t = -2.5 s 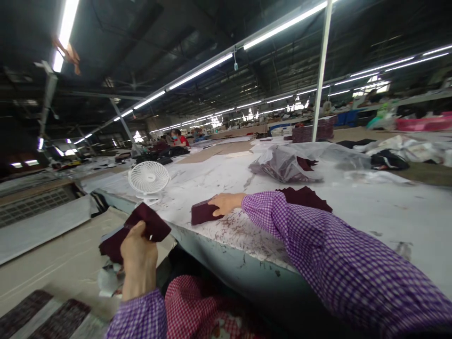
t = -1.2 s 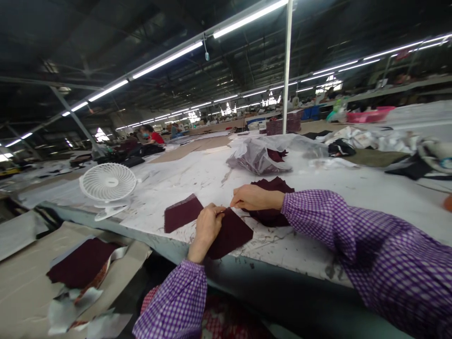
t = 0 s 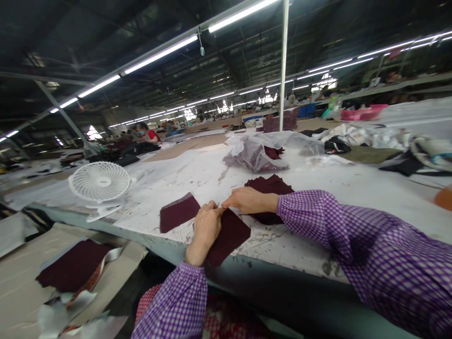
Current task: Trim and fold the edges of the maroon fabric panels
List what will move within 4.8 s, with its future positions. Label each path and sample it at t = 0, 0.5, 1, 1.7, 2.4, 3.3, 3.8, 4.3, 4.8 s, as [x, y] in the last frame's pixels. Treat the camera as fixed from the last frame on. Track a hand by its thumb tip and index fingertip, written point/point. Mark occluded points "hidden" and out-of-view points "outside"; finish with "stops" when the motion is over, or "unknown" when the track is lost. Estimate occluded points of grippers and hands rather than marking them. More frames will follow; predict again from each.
maroon fabric panel: [227, 235] [223, 236] [214, 240] [211, 244] [216, 240] [268, 199] [267, 190] stops
maroon fabric panel: [179, 213] [179, 213] [179, 213] [179, 213] [179, 213] [181, 207] [177, 209] [88, 245] [206, 226]
left hand: [220, 211]/[226, 212] [207, 219]/[215, 219] [198, 223]/[205, 223] [196, 225]/[199, 227] [191, 219]/[193, 217] [181, 215]/[185, 216] [171, 213]/[172, 216] [100, 239]/[93, 242] [217, 232]/[219, 239]

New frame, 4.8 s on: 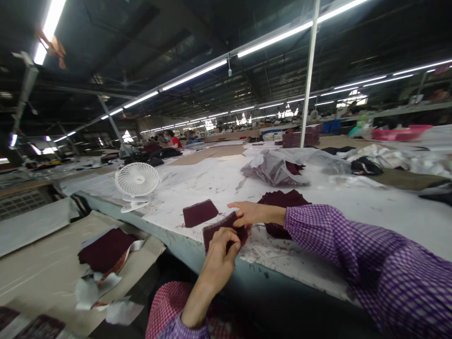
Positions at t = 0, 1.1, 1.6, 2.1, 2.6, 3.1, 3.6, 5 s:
maroon fabric panel: [226, 231] [242, 242] [240, 243] [238, 242] [237, 244] [237, 243] [237, 245] [287, 204]
maroon fabric panel: [200, 213] [200, 213] [200, 213] [200, 213] [200, 213] [200, 213] [200, 213] [210, 214]
left hand: [236, 238]/[237, 245] [236, 219]/[239, 220] [232, 221]/[237, 222] [218, 227]/[224, 228] [214, 229]/[219, 231] [207, 231]/[211, 234] [203, 229]/[208, 232] [207, 220]/[208, 223]
right hand: [232, 226]/[227, 206] [250, 215]/[245, 217] [249, 218]/[242, 220] unknown

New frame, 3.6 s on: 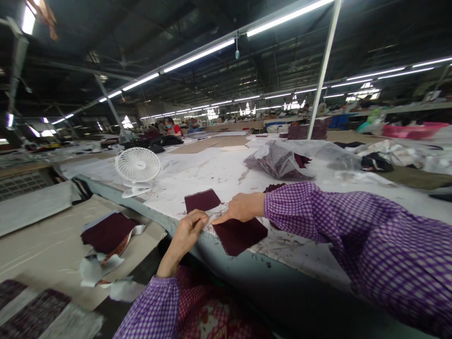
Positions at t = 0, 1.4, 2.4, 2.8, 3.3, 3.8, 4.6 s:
maroon fabric panel: [240, 234] [289, 195] stops
maroon fabric panel: [202, 201] [213, 203] [240, 236] stops
left hand: [207, 217]/[211, 221] [210, 209]/[212, 211] [233, 211]/[239, 208] [234, 211]/[243, 211] [235, 211]/[243, 210] [232, 212]/[241, 212] [232, 213]/[238, 212]
right hand: [236, 214]/[217, 221] [221, 190]/[222, 184] [255, 210]/[249, 211] [254, 210]/[247, 211] [252, 201]/[245, 203] [251, 209]/[244, 212] [246, 211]/[239, 212]

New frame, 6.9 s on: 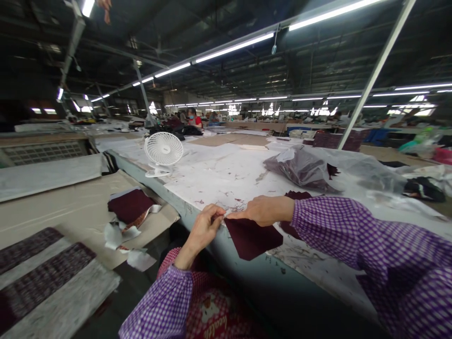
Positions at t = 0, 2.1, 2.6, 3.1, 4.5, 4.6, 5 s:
maroon fabric panel: hidden [76, 259] [76, 259] [76, 259] [79, 258] [79, 258] [65, 264]
left hand: [222, 216]/[226, 216] [40, 281]/[45, 276] [34, 276]/[24, 272] outside [42, 298]/[20, 299] [47, 299]/[24, 299] [54, 297]/[27, 297]

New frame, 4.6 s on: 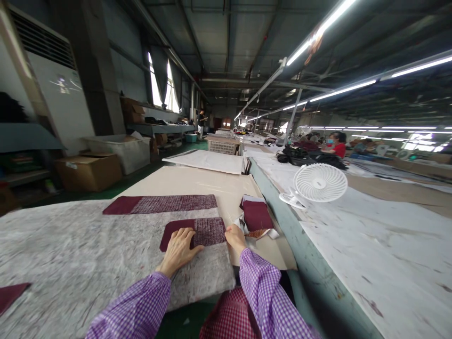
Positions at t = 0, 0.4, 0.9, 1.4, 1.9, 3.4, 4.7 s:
maroon fabric panel: [218, 230] [214, 229] [201, 214] [232, 211] outside outside [69, 296]
left hand: [202, 245]/[197, 234] [204, 247]/[198, 234] [200, 241]/[197, 233] [199, 242]/[194, 233] [202, 241]/[198, 228] [328, 332]/[314, 305] [94, 262]/[107, 245]
right hand: [228, 234]/[226, 231] [222, 229]/[220, 222] [202, 200]/[205, 193] [243, 198]/[241, 193] [367, 282]/[335, 257] outside/[344, 274] unknown

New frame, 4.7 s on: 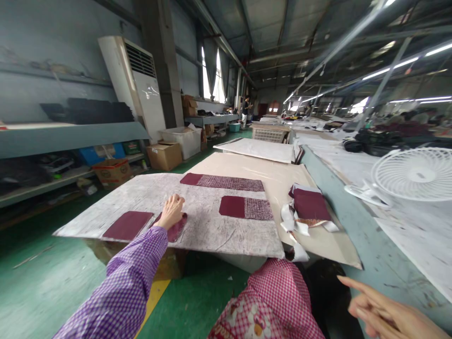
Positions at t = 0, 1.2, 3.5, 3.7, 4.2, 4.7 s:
maroon fabric panel: [172, 226] [182, 222] [196, 221] hidden hidden hidden
bunch of overlapping maroon fabric panels: [245, 208] [245, 208] [253, 204] [289, 218] outside hidden
left hand: [181, 211]/[186, 202] [199, 201]/[194, 203] [266, 201]/[263, 208] [309, 224]/[304, 222] outside outside

